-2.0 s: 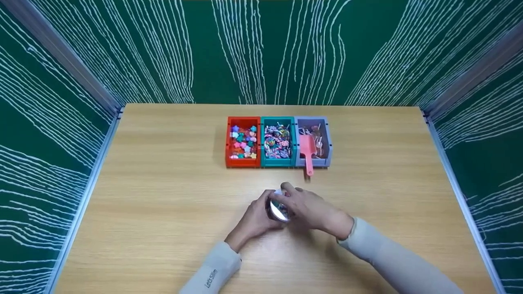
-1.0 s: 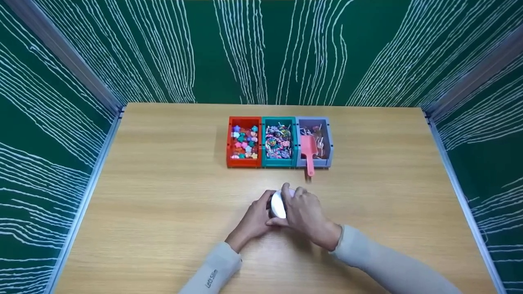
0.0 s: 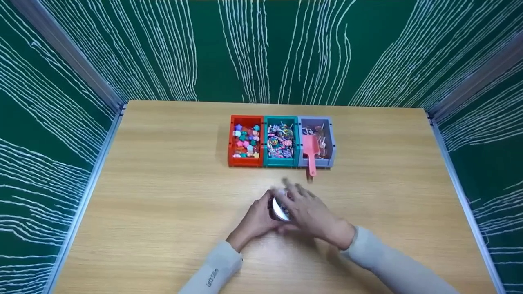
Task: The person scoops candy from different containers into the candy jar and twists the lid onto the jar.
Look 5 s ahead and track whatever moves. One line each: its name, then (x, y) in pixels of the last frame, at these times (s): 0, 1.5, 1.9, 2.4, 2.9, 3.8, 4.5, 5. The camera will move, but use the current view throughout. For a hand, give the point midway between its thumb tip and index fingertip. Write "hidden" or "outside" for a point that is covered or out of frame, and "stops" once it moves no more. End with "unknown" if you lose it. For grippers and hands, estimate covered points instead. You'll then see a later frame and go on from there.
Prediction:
right hand: (285, 204) (275, 199) (277, 197) (280, 204) (286, 206) (287, 206) stops

